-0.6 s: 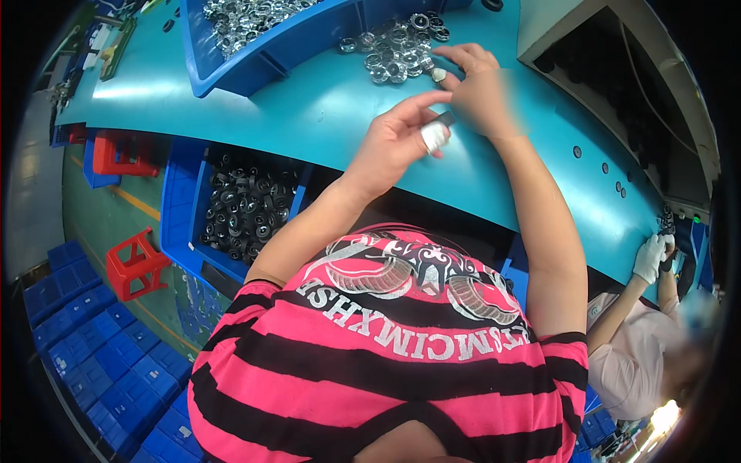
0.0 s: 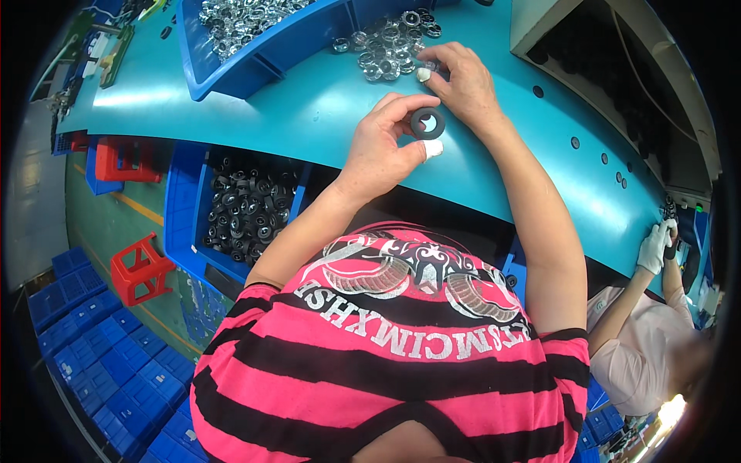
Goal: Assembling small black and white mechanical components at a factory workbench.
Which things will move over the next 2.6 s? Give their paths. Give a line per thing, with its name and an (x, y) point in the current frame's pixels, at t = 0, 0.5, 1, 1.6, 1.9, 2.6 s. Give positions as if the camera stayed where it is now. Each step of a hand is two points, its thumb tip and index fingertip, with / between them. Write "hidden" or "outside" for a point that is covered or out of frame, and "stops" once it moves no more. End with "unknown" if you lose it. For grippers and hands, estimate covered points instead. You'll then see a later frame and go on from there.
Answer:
black rubber tire: (427, 123) (439, 128) (454, 139) (457, 135) (456, 137) (466, 141)
chrome wheel hub: (428, 66) (473, 125) (477, 150) (486, 150) (490, 147) (469, 148)
left hand: (439, 150)/(437, 105) (448, 153)/(456, 109) (456, 167)/(468, 125) (454, 152)/(467, 117) (453, 154)/(464, 117) (464, 161)/(473, 127)
right hand: (423, 75)/(422, 57) (485, 140)/(471, 111) (481, 170)/(480, 138) (499, 161)/(490, 138) (506, 160)/(496, 136) (473, 164)/(477, 142)

